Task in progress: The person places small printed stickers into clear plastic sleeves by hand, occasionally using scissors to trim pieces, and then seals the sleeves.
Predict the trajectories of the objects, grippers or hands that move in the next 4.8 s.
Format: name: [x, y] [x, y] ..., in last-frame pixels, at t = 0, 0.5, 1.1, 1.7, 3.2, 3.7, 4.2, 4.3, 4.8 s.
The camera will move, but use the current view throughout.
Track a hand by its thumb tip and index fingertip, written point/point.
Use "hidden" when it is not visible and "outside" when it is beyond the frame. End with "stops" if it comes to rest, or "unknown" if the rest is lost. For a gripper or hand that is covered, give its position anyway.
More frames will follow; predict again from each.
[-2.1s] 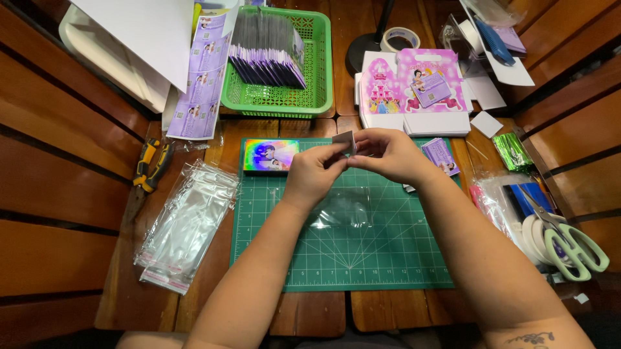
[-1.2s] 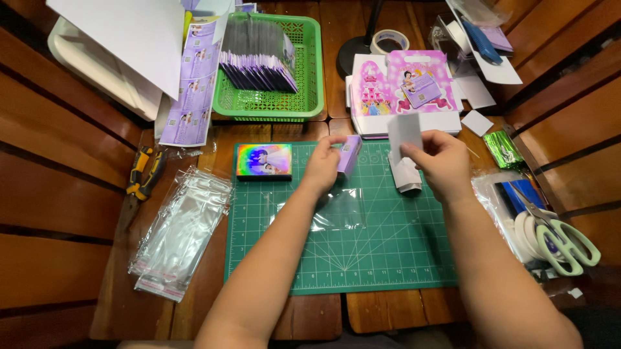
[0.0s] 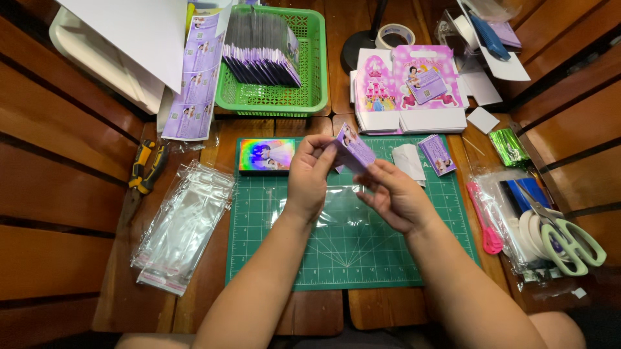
purple printed sticker label: [354, 149] [365, 192] [371, 196] stops
left hand: [333, 146]/[332, 142] [358, 172]/[358, 166] [357, 176]/[359, 174] [357, 178]/[359, 176] stops
right hand: [371, 167]/[369, 165] [366, 173]/[367, 164] [361, 175]/[361, 170] [360, 181]/[362, 177] stops

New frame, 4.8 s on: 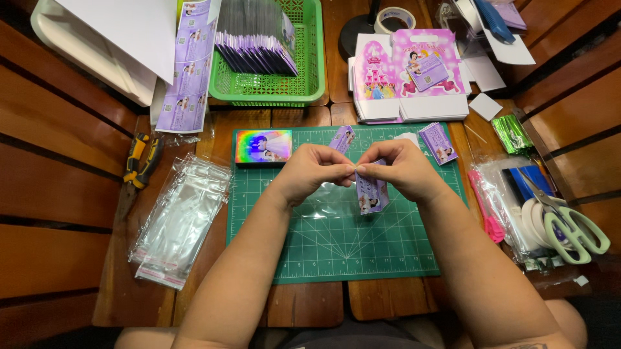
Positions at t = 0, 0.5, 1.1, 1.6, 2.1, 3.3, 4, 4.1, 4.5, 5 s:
purple printed sticker label: [372, 189] [370, 190] [372, 190] [372, 189] [373, 189] [375, 189] [356, 171] stops
left hand: [353, 171]/[353, 167] [352, 171]/[353, 168] [352, 171]/[353, 168] [353, 171]/[353, 167] [352, 171]/[354, 168] [355, 172]/[354, 168] [354, 157]/[353, 154] [353, 157]/[352, 155] [365, 165]/[352, 153] [344, 159]/[342, 159]
right hand: [356, 176]/[359, 170] [355, 176]/[358, 171] [355, 175]/[358, 171] [355, 174]/[359, 169] [356, 176]/[359, 170] [357, 175]/[360, 168] [353, 162]/[358, 157] [357, 159]/[361, 158] [367, 155]/[368, 156] [375, 152]/[377, 154]

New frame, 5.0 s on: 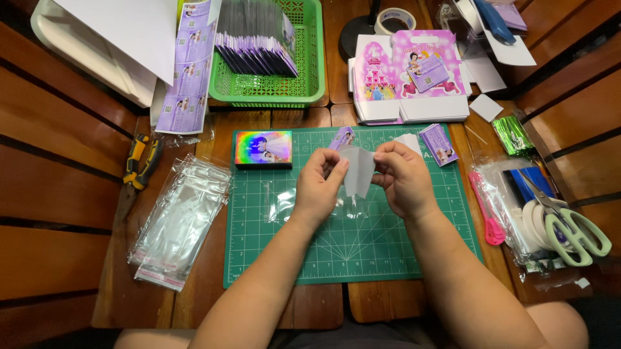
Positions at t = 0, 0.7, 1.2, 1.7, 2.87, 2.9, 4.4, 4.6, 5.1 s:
purple printed sticker label: [357, 171] [351, 179] [376, 174] [416, 179] [371, 195] [371, 195] [364, 196] stops
left hand: [343, 161]/[341, 161] [352, 167]/[349, 168] [350, 171]/[340, 173] [350, 203]/[351, 190] [349, 206]/[347, 187] [349, 206]/[347, 187] [340, 201]/[338, 191] stops
right hand: [375, 154]/[377, 156] [358, 178]/[362, 167] [374, 171]/[383, 148] [414, 176]/[422, 157] [367, 195]/[365, 176] [366, 195]/[364, 176] [360, 197]/[358, 181] stops

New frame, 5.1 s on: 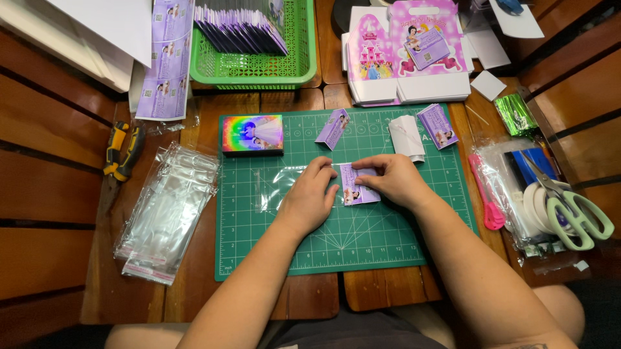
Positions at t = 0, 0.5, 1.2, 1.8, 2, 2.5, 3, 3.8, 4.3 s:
purple printed sticker label: [359, 183] [359, 183] [359, 183] [359, 183] [360, 183] [359, 184] [359, 184] [360, 177] [348, 169]
clear plastic sleeve: [301, 189] [301, 189] [301, 189] [301, 189] [301, 189] [301, 189] [301, 189] [317, 191] [293, 184]
left hand: [335, 188]/[333, 178] [335, 188]/[333, 178] [338, 187]/[334, 177] [346, 195]/[334, 178] [346, 195]/[341, 172] [347, 200]/[343, 167] [346, 205]/[341, 166] [307, 188]/[304, 187] [345, 185]/[338, 166]
right hand: [355, 183]/[352, 167] [355, 183]/[352, 167] [355, 183]/[352, 167] [354, 183]/[351, 167] [355, 183]/[351, 167] [355, 184]/[353, 167] [368, 196]/[365, 175] [369, 170]/[371, 168] [355, 166]/[359, 153]

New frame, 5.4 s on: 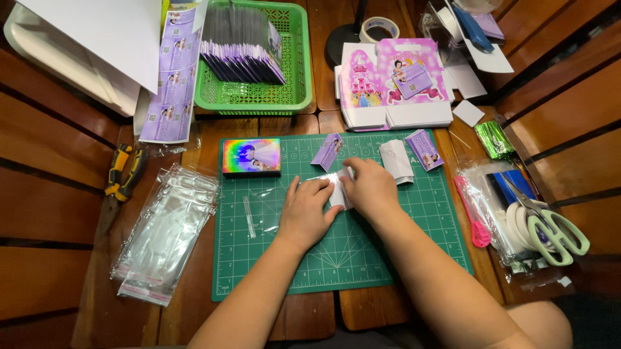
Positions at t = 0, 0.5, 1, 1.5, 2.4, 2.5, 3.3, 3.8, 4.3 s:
white sticker backing paper: [346, 175] [360, 179] [397, 157] stops
left hand: [340, 208]/[333, 187] [341, 208]/[332, 187] [341, 208]/[332, 187] [341, 184]/[336, 173] [342, 214]/[346, 189] [336, 205]/[338, 189] [338, 209]/[340, 188] [333, 202]/[330, 192] [323, 200]/[321, 197]
right hand: [344, 179]/[345, 164] [363, 181]/[366, 165] [403, 161]/[408, 154] [361, 183]/[363, 176] [349, 169]/[348, 169] [347, 169]/[349, 175] [362, 188]/[359, 176] [344, 200]/[341, 189] [338, 199]/[332, 192]

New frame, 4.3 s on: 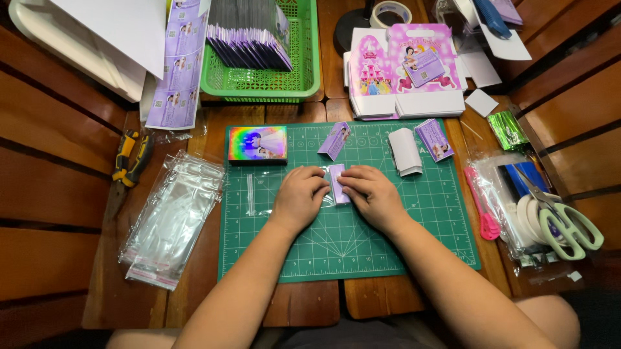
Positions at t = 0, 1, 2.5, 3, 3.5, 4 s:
left hand: [329, 189]/[327, 186] [327, 189]/[326, 186] [337, 199]/[335, 175] [336, 200]/[335, 171] stops
right hand: [343, 188]/[338, 182] [341, 190]/[338, 182] [341, 176]/[348, 171] [344, 183]/[357, 169] [343, 194]/[362, 177] [338, 166]/[360, 167]

